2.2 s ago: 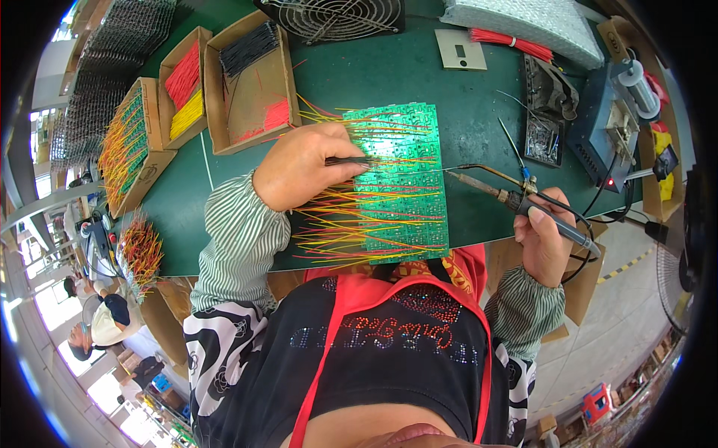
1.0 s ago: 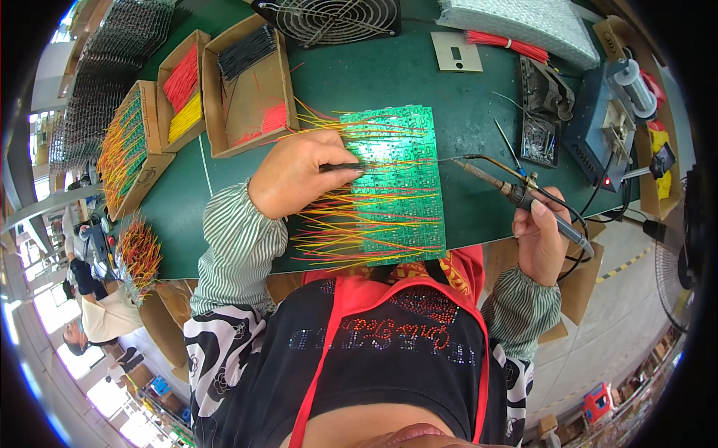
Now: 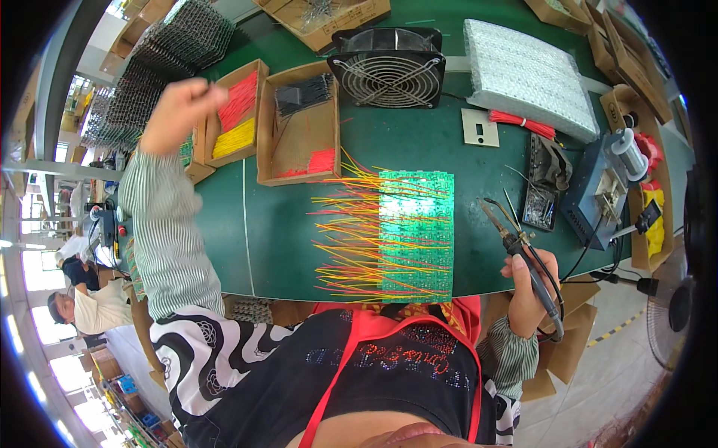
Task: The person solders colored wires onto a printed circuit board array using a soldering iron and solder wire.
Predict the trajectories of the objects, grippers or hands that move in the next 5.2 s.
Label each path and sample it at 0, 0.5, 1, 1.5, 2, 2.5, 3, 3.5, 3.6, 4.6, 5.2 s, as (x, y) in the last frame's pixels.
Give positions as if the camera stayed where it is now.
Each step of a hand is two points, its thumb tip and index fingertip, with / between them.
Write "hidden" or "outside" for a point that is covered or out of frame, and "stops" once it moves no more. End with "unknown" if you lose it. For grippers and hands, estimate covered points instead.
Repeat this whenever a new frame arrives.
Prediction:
soldering iron with solder feeder: (519, 251) (514, 248) (499, 276) (488, 271) (486, 268) (494, 270) (503, 272) (501, 267) (501, 267) (508, 280) (493, 286)
bunch of black wires: (213, 90) (289, 78) (403, 224) (406, 218) (407, 218) (407, 218) (424, 220) (428, 217) (428, 218) (417, 218) (375, 241)
left hand: (222, 89)/(211, 105) (288, 81)/(292, 83) (407, 231)/(403, 220) (411, 227)/(405, 218) (412, 227)/(406, 218) (409, 227)/(404, 217) (427, 225)/(422, 215) (433, 226)/(426, 217) (433, 226)/(426, 217) (426, 230)/(423, 218) (383, 248)/(379, 240)
right hand: (518, 260)/(525, 252) (510, 258)/(522, 250) (495, 283)/(506, 273) (482, 275)/(491, 266) (477, 273)/(488, 265) (492, 277)/(501, 268) (504, 276)/(512, 269) (499, 269)/(506, 263) (499, 269)/(506, 263) (512, 282)/(517, 274) (490, 291)/(498, 283)

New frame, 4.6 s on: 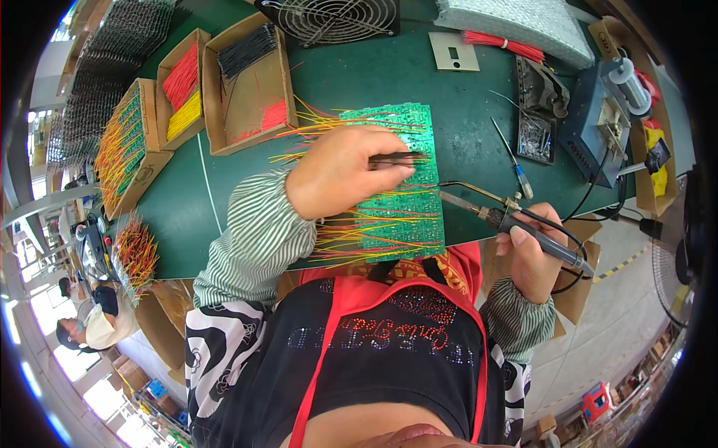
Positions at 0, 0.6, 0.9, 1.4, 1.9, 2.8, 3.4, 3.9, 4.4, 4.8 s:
soldering iron with solder feeder: (509, 225) (492, 233) (458, 238) (447, 232) (461, 237) (464, 236) (481, 242) (487, 240) (486, 239) (495, 243)
bunch of black wires: (392, 160) (348, 193) (342, 197) (344, 197) (342, 197) (372, 195) (339, 160) (393, 191) (394, 192) (383, 183)
left hand: (404, 173)/(399, 159) (357, 200)/(352, 192) (353, 206)/(344, 196) (355, 207)/(346, 195) (352, 205)/(345, 198) (378, 203)/(370, 197) (339, 170)/(336, 163) (397, 200)/(389, 190) (400, 199)/(391, 191) (379, 184)/(371, 177)
right hand: (515, 227)/(519, 217) (490, 239)/(498, 229) (450, 246)/(460, 234) (441, 239)/(450, 229) (455, 246)/(467, 234) (459, 244)/(470, 235) (474, 251)/(485, 239) (481, 246)/(491, 237) (478, 246)/(490, 236) (490, 251)/(502, 241)

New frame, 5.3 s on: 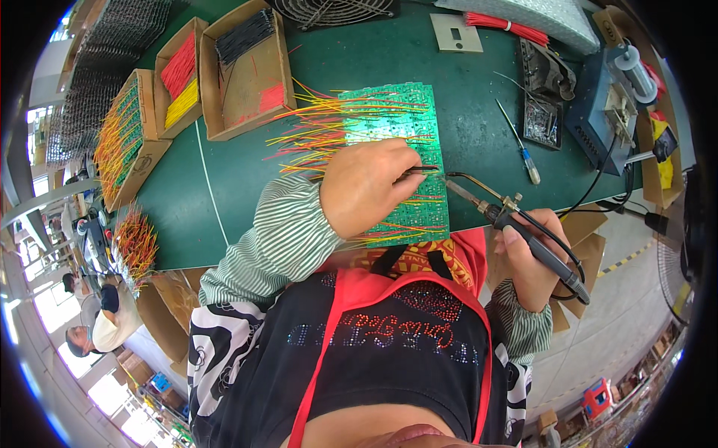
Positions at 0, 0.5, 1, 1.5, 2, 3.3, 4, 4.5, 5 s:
soldering iron with solder feeder: (509, 226) (510, 225) (508, 241) (453, 251) (450, 248) (470, 251) (478, 253) (492, 254) (490, 250)
bunch of black wires: (415, 170) (417, 170) (350, 150) (348, 213) (349, 212) (374, 205) (369, 207) (401, 203) (402, 202)
left hand: (418, 179)/(408, 171) (419, 180)/(411, 171) (353, 165)/(350, 152) (359, 219)/(351, 211) (359, 219)/(351, 212) (381, 212)/(373, 206) (370, 213)/(368, 205) (400, 209)/(395, 201) (403, 211)/(395, 202)
right hand: (506, 231)/(515, 221) (507, 231)/(515, 221) (504, 248)/(517, 237) (447, 262)/(458, 249) (443, 258)/(455, 246) (464, 259)/(476, 247) (472, 262)/(486, 248) (487, 260)/(499, 249) (482, 256)/(493, 247)

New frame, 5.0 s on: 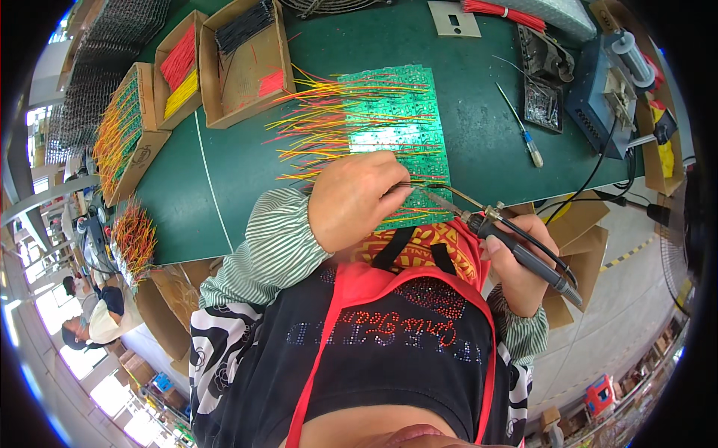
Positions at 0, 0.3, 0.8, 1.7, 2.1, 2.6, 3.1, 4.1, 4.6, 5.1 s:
soldering iron with solder feeder: (495, 233) (502, 236) (512, 240) (512, 236) (517, 245) (488, 266) (467, 266) (475, 266) (483, 263) (480, 262)
bunch of black wires: (404, 185) (404, 185) (388, 151) (409, 174) (417, 183) (362, 232) (352, 224) (355, 213) (388, 221) (388, 220)
left hand: (405, 193)/(397, 185) (404, 194)/(398, 184) (379, 162)/(375, 152) unknown
right hand: (487, 239)/(499, 230) (497, 242)/(508, 230) (508, 244)/(516, 234) (506, 243)/(517, 231) (514, 253)/(522, 241) (477, 272)/(490, 259) (460, 273)/(471, 258) (467, 273)/(478, 261) (472, 268)/(485, 257) (471, 268)/(483, 255)

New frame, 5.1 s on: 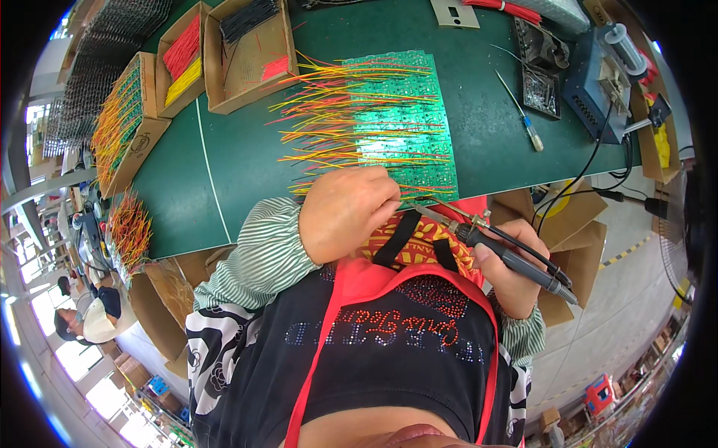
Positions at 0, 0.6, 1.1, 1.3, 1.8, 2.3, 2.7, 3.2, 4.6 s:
soldering iron with solder feeder: (486, 243) (504, 241) (511, 229) (510, 220) (521, 188) (517, 181) (522, 192) (523, 219) (510, 245)
bunch of black wires: (392, 202) (327, 187) (355, 154) (291, 100) hidden hidden hidden hidden hidden
small bunch of black wires: hidden hidden hidden hidden (264, 7) (264, 13) (256, 17) (328, 102) hidden
left hand: (393, 205)/(388, 200) (331, 196)/(328, 192) (373, 156)/(368, 149) (308, 106)/(306, 99) (260, 30)/(257, 22) (257, 23)/(255, 19) (251, 18)/(245, 19) (336, 109)/(331, 106) unknown
right hand: (477, 249)/(489, 236) (501, 247)/(509, 234) (511, 231)/(517, 222) (512, 223)/(518, 213) (520, 192)/(527, 183) (517, 183)/(527, 176) (522, 193)/(530, 187) (521, 227)/(531, 214) (502, 253)/(512, 241)

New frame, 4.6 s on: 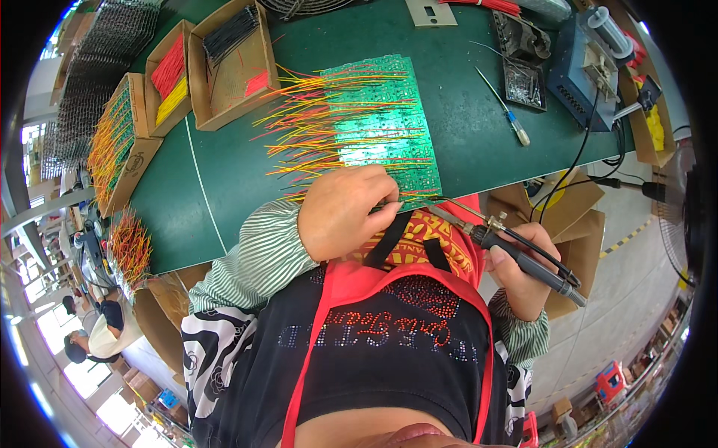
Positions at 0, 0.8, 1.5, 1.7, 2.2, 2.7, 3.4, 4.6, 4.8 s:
soldering iron with solder feeder: (498, 244) (510, 244) (515, 238) (518, 231) (515, 196) (507, 166) (496, 142) (490, 121) (462, 95)
bunch of short red wires: hidden hidden hidden hidden hidden (260, 86) (259, 74) (257, 57) (367, 124)
right hand: (490, 253)/(500, 240) (504, 250)/(513, 239) (509, 245)/(517, 234) (516, 236)/(525, 227) (513, 202)/(521, 192) (508, 172)/(516, 161) (502, 147)/(505, 139) (492, 128)/(502, 116) (463, 102)/(471, 89)

